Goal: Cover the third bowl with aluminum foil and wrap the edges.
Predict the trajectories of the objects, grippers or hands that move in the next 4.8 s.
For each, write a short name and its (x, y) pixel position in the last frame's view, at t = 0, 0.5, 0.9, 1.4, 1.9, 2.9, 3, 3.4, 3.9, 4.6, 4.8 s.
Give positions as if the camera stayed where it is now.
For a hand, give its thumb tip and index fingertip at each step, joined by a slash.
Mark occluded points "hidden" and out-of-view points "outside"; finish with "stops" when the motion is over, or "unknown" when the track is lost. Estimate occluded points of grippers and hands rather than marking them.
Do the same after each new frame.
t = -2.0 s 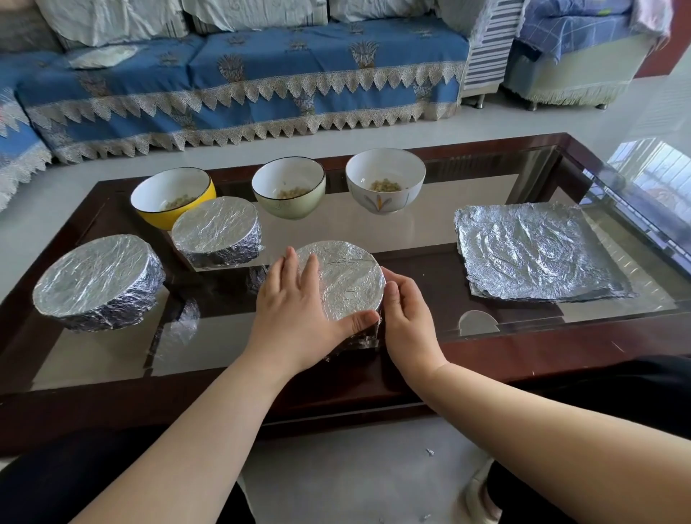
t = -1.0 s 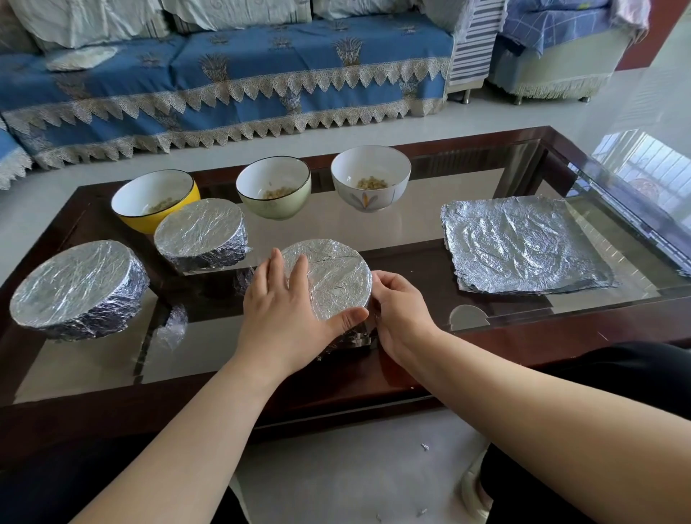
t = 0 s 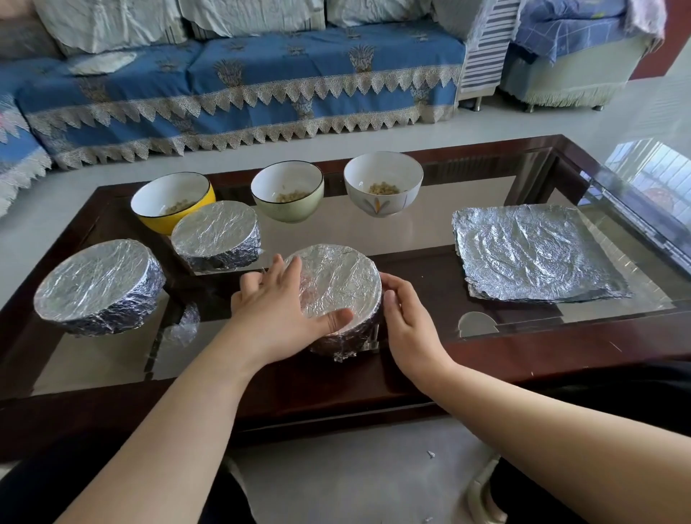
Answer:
foil-covered bowl: (333, 296) (333, 299) (333, 297) (332, 297) (333, 295) (331, 288) (331, 288) (333, 286) stops
left hand: (352, 312)/(297, 251) (358, 339)/(293, 257) (362, 337)/(293, 256) (363, 336)/(296, 257) (366, 338)/(294, 257) (372, 322)/(296, 253) (373, 321)/(294, 253) (339, 290)/(273, 248) (364, 322)/(298, 247) (367, 317)/(301, 250) (368, 316)/(302, 250)
right hand: (387, 289)/(373, 275) (387, 287)/(375, 275) (379, 281)/(371, 294) (366, 291)/(372, 288) (386, 300)/(380, 289) (391, 298)/(364, 265) (390, 297)/(364, 270) (399, 253)/(369, 264) (387, 288)/(383, 270) (392, 278)/(387, 277) (387, 280)/(385, 274)

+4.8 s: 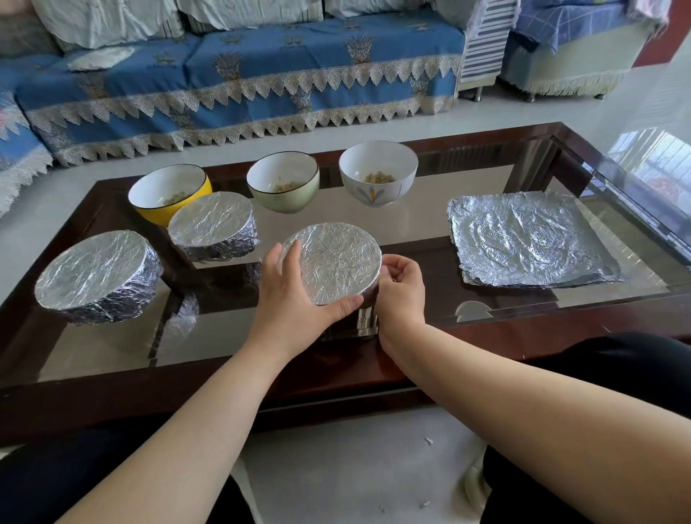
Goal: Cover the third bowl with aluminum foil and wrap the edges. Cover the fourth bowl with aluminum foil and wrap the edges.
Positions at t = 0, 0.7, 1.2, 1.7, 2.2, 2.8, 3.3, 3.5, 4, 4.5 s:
foil-covered bowl: (331, 270) (329, 270) (329, 270) (325, 273) (323, 272) (320, 249) (328, 233) (333, 225) (366, 187) (374, 177)
white bowl with leaf pattern: (378, 173) (378, 173) (378, 173) (378, 173) (378, 173) (378, 173) (376, 170) (401, 164) (455, 168) (417, 200)
left hand: (360, 301)/(295, 238) (363, 303)/(294, 236) (331, 271)/(291, 235) (282, 246)/(271, 258) (303, 287)/(305, 291) (306, 262)/(308, 272) (310, 253)/(313, 267) (315, 244)/(319, 262) (342, 194)/(350, 214) (333, 213)/(342, 225)
right hand: (381, 267)/(379, 261) (393, 294)/(369, 262) (387, 248)/(374, 265) (371, 260)/(372, 279) (393, 246)/(381, 273) (389, 207)/(372, 255) (381, 177)/(389, 193) (407, 176)/(413, 189) (467, 182)/(466, 197) (439, 213)/(438, 221)

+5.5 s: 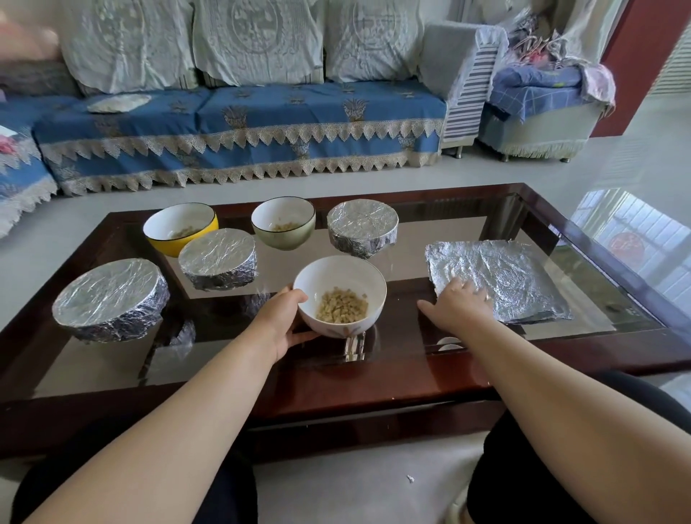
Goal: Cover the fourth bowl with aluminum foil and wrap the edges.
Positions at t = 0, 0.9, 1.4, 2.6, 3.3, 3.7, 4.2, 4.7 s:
aluminum foil sheet: (492, 279) (480, 269) (422, 210) (339, 296) (340, 307) stops
left hand: (302, 299)/(312, 286) (302, 300)/(311, 285) (291, 267)/(304, 269) (308, 299)/(275, 285) (364, 328)/(342, 260) (368, 339)/(346, 269) (371, 338)/(342, 270) (363, 321)/(336, 264)
right hand: (422, 303)/(458, 280) (460, 262)/(462, 286) (405, 241)/(404, 228) (372, 290)/(379, 297) (367, 297)/(375, 302) (369, 295)/(381, 285) (332, 291)/(333, 261) (339, 278)/(338, 253)

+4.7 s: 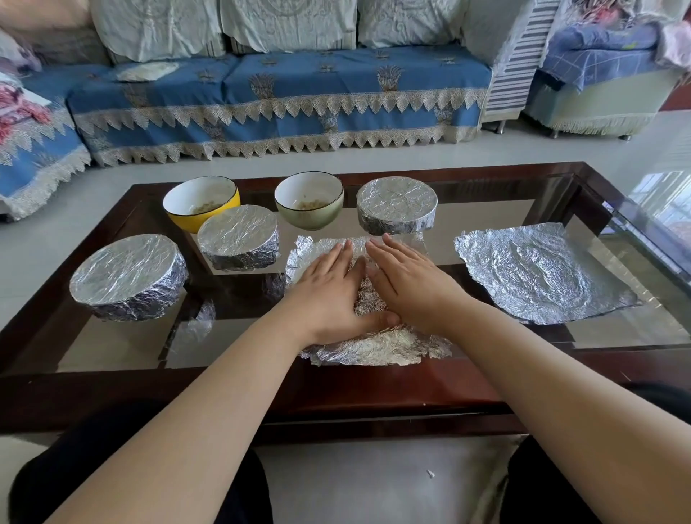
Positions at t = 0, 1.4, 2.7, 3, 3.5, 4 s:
left hand: (396, 319)/(366, 249) (398, 336)/(369, 260) (375, 354)/(350, 251) (376, 355)/(342, 248) (374, 354)/(336, 247) (370, 336)/(329, 242)
right hand: (370, 266)/(368, 238) (375, 247)/(378, 230) (371, 283)/(377, 251) (375, 346)/(381, 254) (372, 351)/(392, 259) (370, 350)/(399, 262)

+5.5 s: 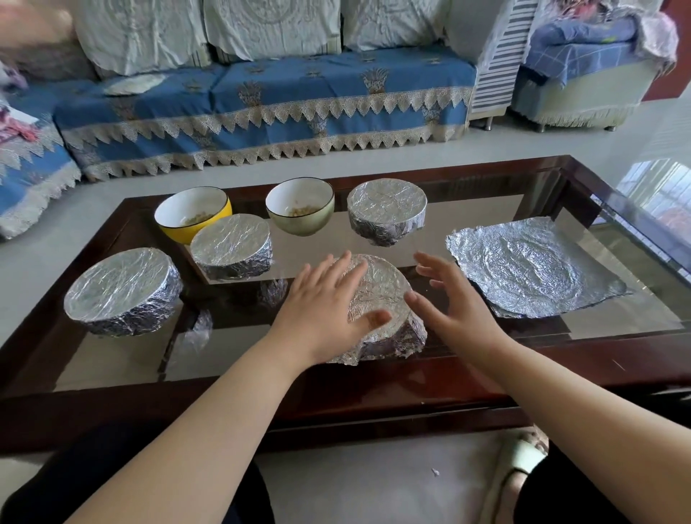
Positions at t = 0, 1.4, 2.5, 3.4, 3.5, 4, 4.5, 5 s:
white bowl with leaf pattern: (362, 308) (351, 312) (352, 312) (351, 312) (351, 312) (348, 315) (350, 321) (351, 322)
aluminum foil sheet: (364, 305) (354, 309) (355, 309) (353, 309) (354, 309) (349, 312) (353, 319) (353, 320)
left hand: (390, 311)/(367, 256) (386, 310)/(361, 267) (386, 308)/(361, 266) (387, 310)/(380, 270) (387, 309)/(380, 270) (392, 306)/(374, 270) (392, 351)/(376, 273) (394, 348)/(379, 277)
right hand: (406, 295)/(415, 254) (376, 267)/(400, 289) (385, 271)/(379, 290) (383, 286)/(383, 276) (384, 283)/(385, 274) (375, 268)/(382, 283) (370, 269)/(374, 280) (379, 276)/(386, 293)

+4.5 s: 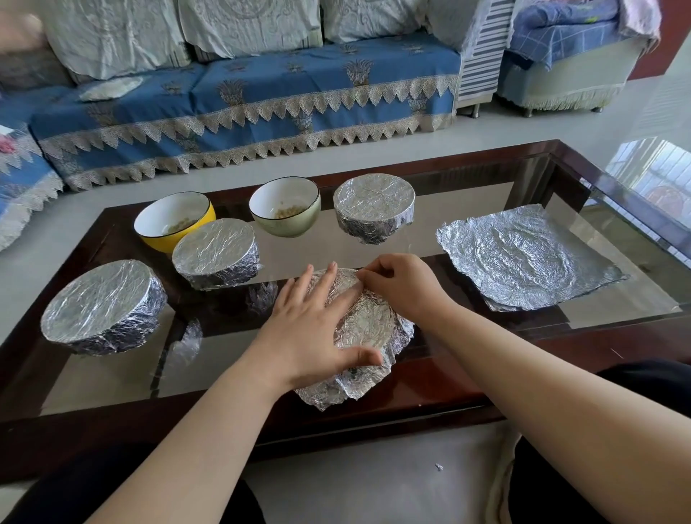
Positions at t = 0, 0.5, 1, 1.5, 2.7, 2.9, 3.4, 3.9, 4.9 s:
left hand: (383, 357)/(365, 274) (386, 353)/(368, 278) (385, 352)/(375, 283) (387, 350)/(375, 282) (377, 371)/(354, 285) (377, 368)/(354, 284) (375, 363)/(354, 283) (375, 358)/(354, 284) (376, 353)/(352, 280)
right hand: (359, 270)/(364, 281) (369, 276)/(377, 294) (378, 281)/(374, 296) (369, 290)/(367, 285) (361, 280)/(362, 288) (368, 280)/(373, 295) (367, 283)/(373, 299) (372, 281)/(381, 304) (371, 301)/(371, 306)

